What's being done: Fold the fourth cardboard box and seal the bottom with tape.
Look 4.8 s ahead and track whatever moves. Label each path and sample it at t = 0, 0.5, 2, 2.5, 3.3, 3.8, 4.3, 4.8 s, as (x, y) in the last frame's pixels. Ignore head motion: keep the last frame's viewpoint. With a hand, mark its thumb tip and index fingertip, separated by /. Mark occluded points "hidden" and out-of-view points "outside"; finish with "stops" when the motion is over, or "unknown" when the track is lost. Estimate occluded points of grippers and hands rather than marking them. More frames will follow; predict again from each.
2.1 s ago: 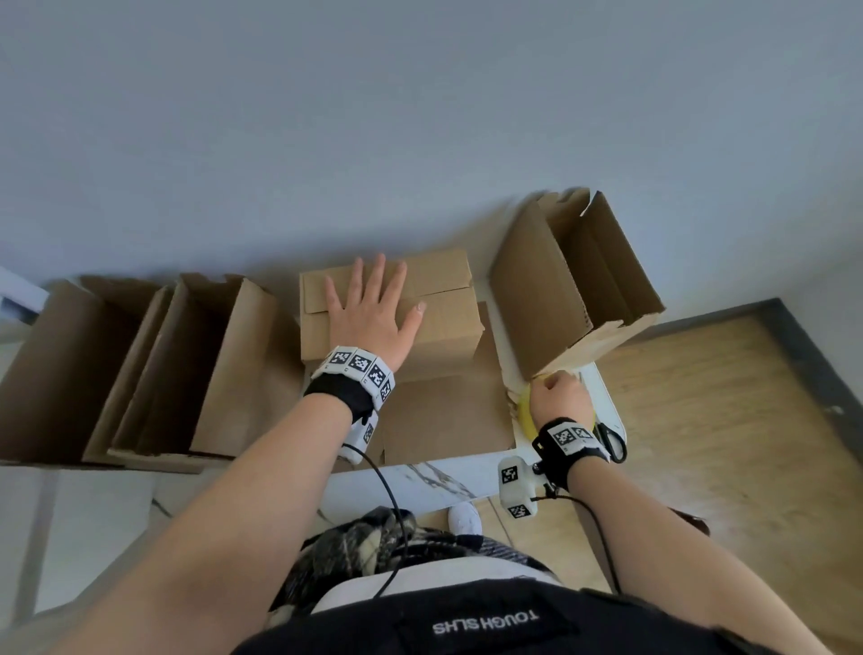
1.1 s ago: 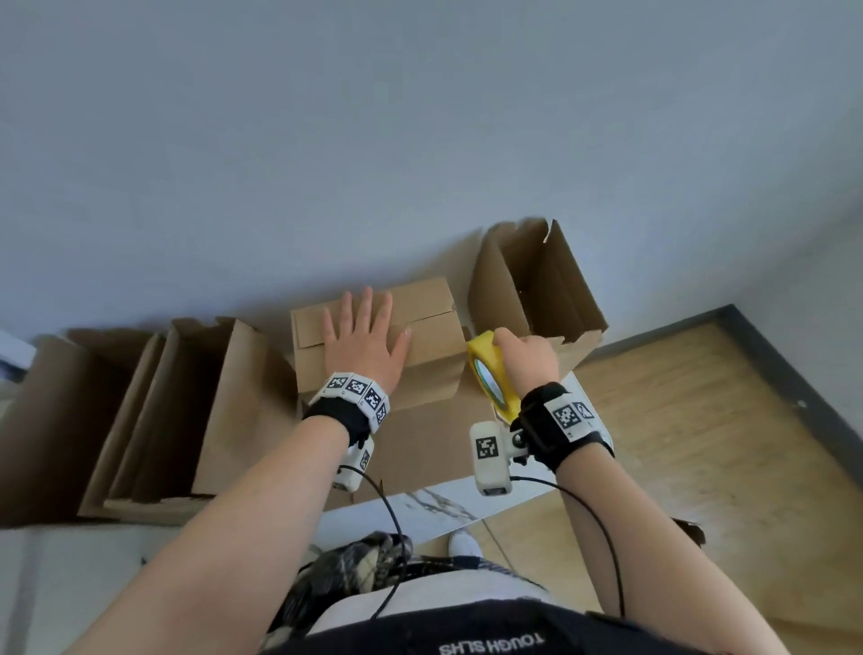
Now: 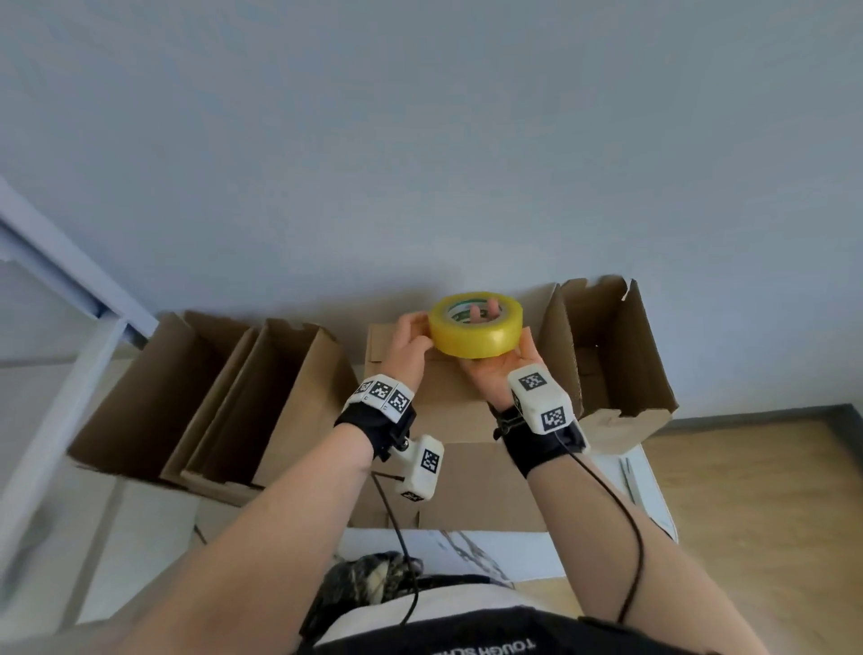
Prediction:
yellow tape roll: (476, 324) (489, 314) (515, 289) (525, 279) (484, 314) (540, 315) (439, 324) (415, 347)
left hand: (428, 343)/(430, 319) (484, 325)/(449, 329) (416, 329)/(426, 338) (428, 331)/(438, 329) (416, 317)/(413, 322) (404, 312)/(400, 314) (386, 324)/(376, 322) (352, 348)/(351, 339)
right hand: (519, 327)/(478, 309) (510, 323)/(492, 314) (554, 276)/(529, 277) (488, 320)/(529, 257) (479, 314)/(497, 329) (451, 317)/(475, 317) (414, 331)/(459, 317) (384, 332)/(442, 327)

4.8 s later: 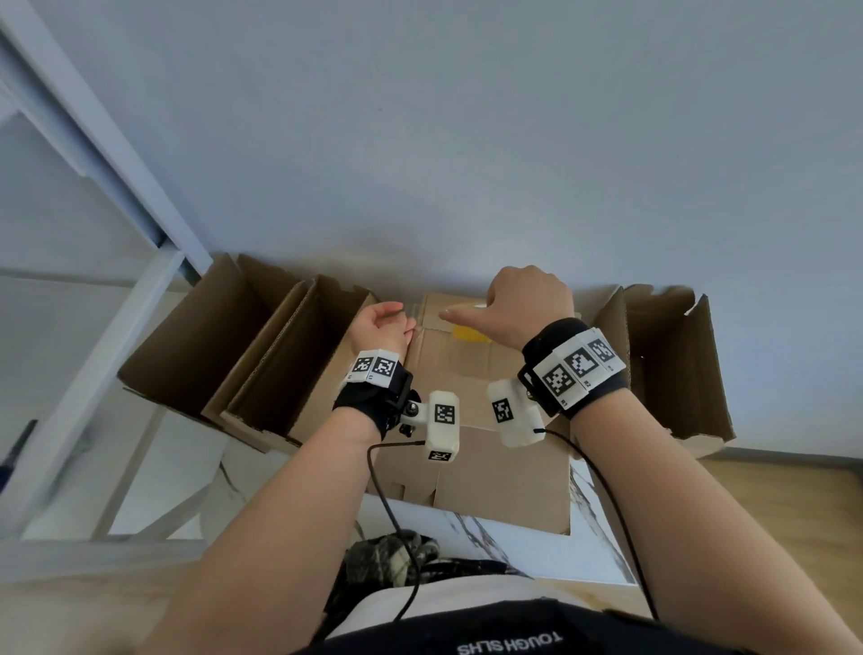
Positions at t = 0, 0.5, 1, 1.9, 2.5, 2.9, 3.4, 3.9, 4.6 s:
yellow tape roll: (472, 330) (467, 325) (462, 318) (471, 312) (487, 293) (479, 293) (490, 307) (496, 313) (498, 312)
left hand: (400, 318)/(402, 310) (400, 330)/(404, 321) (409, 336)/(415, 326) (472, 344)/(459, 288) (470, 310)/(467, 273) (470, 311)/(462, 275) (481, 322)/(480, 287) (483, 324)/(485, 292) (493, 319)/(452, 294)
right hand: (442, 309)/(504, 313) (429, 305)/(489, 310) (429, 292)/(470, 299) (430, 269)/(477, 286) (539, 334)/(587, 330) (554, 338)/(582, 347) (567, 346)/(572, 348) (561, 346)/(574, 348) (558, 345)/(574, 346)

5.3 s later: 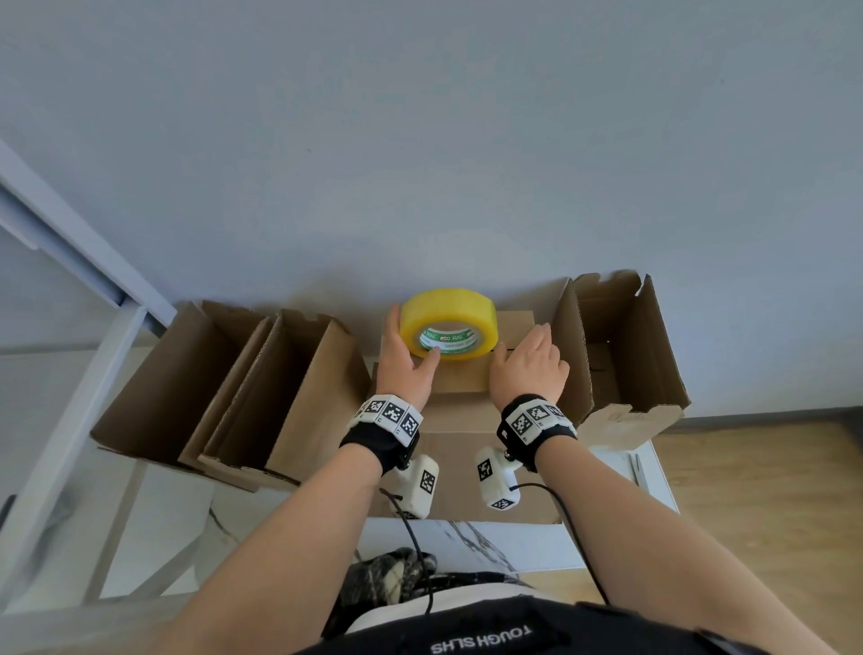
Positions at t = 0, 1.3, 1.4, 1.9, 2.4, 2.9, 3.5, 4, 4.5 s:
cardboard box: (456, 371) (464, 372) (464, 372) (461, 373) (439, 376) (451, 381) stops
yellow tape roll: (449, 324) (545, 320) (545, 321) (566, 326) (546, 334) (570, 367) (579, 395) (588, 428) (575, 429)
left hand: (434, 350)/(395, 308) (422, 345)/(410, 312) (422, 343)/(410, 311) (432, 336)/(428, 316) (408, 341)/(408, 320) (423, 336)/(424, 311) (448, 343)/(430, 312) (449, 348)/(430, 313) (466, 354)/(432, 314)
right hand: (505, 348)/(533, 332) (585, 332)/(585, 293) (582, 333)/(582, 291) (606, 338)/(607, 301) (582, 343)/(581, 299) (604, 377)/(605, 346) (613, 402)/(622, 375) (625, 435)/(628, 412) (606, 438)/(614, 413)

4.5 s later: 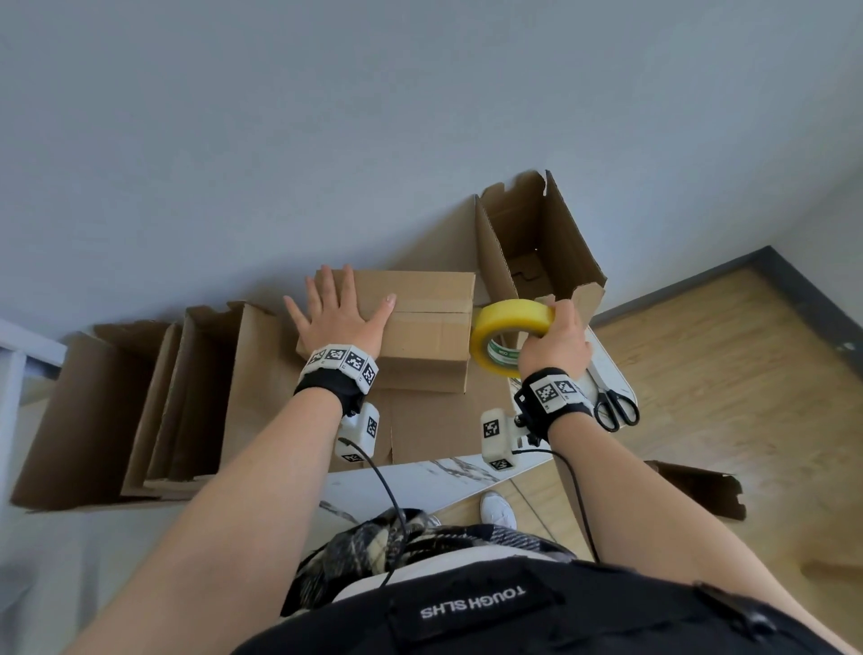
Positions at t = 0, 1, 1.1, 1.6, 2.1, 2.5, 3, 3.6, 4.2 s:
cardboard box: (394, 328) (377, 328) (373, 329) (373, 331) (372, 332) (370, 335) (356, 334) (362, 333) (393, 330)
yellow tape roll: (512, 336) (502, 338) (501, 338) (495, 334) stops
black-handled scissors: (608, 400) (608, 400) (608, 400) (600, 379) (574, 383) (563, 380) (519, 386) (481, 402) (492, 383)
left hand: (390, 297)/(346, 268) (470, 307)/(451, 267) (466, 309)/(446, 270) (459, 311)/(441, 275) (458, 314)/(438, 277) (461, 312)/(439, 275) (443, 304)/(443, 276) (444, 309)/(446, 277) (454, 379)/(456, 305)
right hand: (542, 336)/(543, 310) (520, 345)/(536, 320) (511, 356)/(537, 323) (603, 409)/(617, 395) (573, 399)/(581, 400) (552, 390)/(573, 392) (512, 359)/(530, 363) (479, 364)/(459, 391) (483, 355)/(468, 373)

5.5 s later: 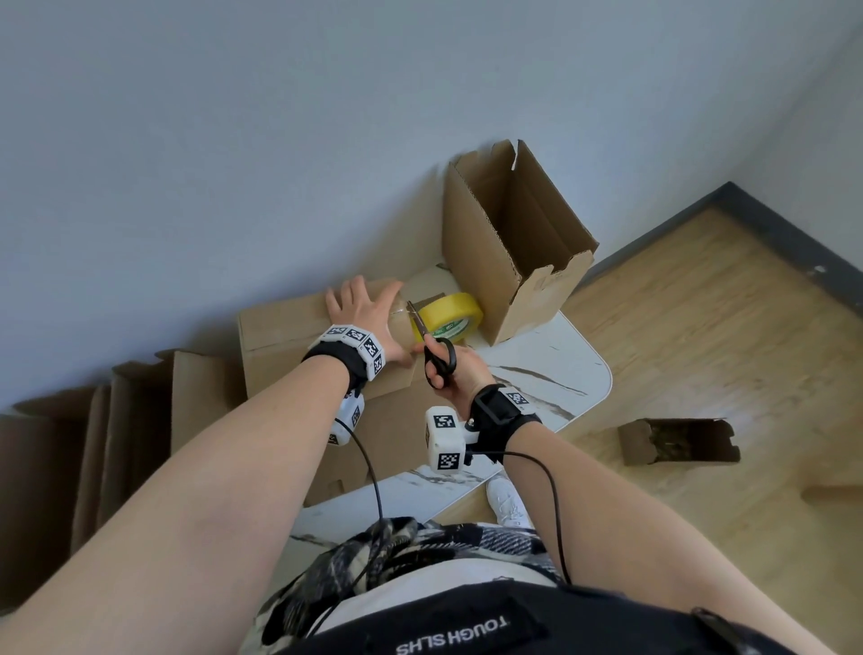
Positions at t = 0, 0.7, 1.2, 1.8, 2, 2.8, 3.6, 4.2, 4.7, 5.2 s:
cardboard box: (324, 340) (316, 343) (317, 344) (318, 348) (317, 348) (319, 348) (327, 344) (321, 368) (315, 365) (315, 365)
black-handled scissors: (433, 346) (435, 371) (425, 377) hidden hidden hidden hidden hidden hidden hidden
left hand: (415, 365)/(398, 288) (409, 367)/(387, 285) (406, 363)/(387, 280) (417, 355)/(373, 276) (417, 357)/(372, 276) (413, 352)/(372, 273) (258, 323)/(210, 316) (218, 375)/(179, 367) (198, 420)/(198, 424) (243, 450)/(205, 430)
right hand: (424, 338)/(416, 352) (440, 382)/(442, 391) (443, 357)/(440, 362) (404, 299)/(404, 317) (404, 302)/(404, 319) (397, 318)/(393, 319) (390, 278)/(391, 294) (396, 301)/(397, 315) (421, 286)/(399, 328) (400, 328)/(379, 320)

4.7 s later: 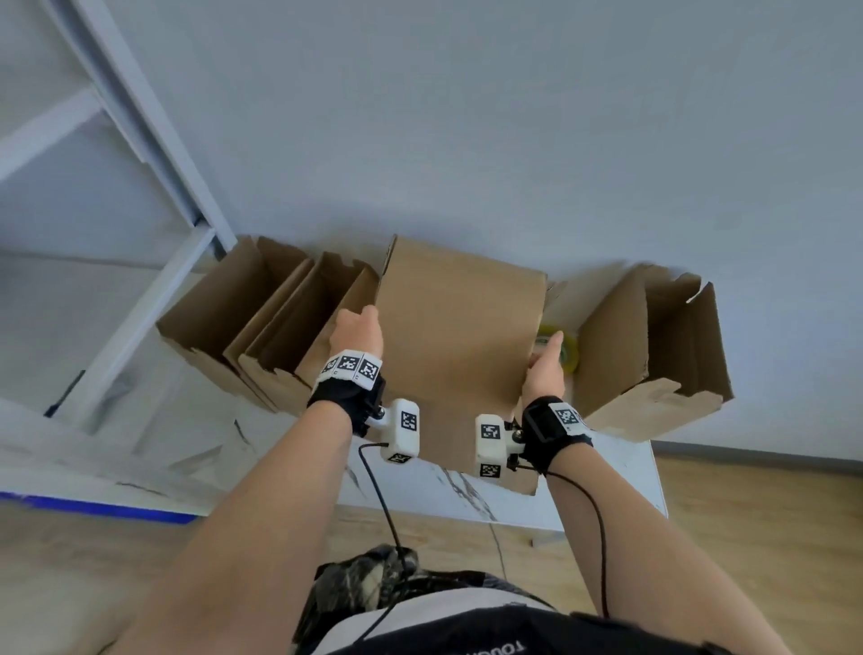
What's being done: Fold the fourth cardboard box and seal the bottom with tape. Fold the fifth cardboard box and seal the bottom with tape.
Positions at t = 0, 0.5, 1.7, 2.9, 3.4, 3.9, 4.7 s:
cardboard box: (456, 331) (449, 334) (425, 348) (293, 303) (233, 432) (230, 418) (251, 401)
cardboard box: (307, 331) (307, 331) (334, 324) hidden (341, 298) stops
cardboard box: (233, 313) (233, 313) (232, 299) hidden (253, 291) stops
left hand: (368, 311)/(359, 316) (371, 352)/(358, 323) (283, 330)/(279, 331) (84, 197)/(161, 212) (93, 436)/(104, 441) (183, 382)/(133, 406) (451, 328)/(430, 314)
right hand: (569, 327)/(523, 350) (521, 353)/(509, 337) (468, 348)/(489, 320) (356, 227)/(315, 228) (254, 367)/(212, 372) (236, 352)/(208, 331) (524, 358)/(529, 340)

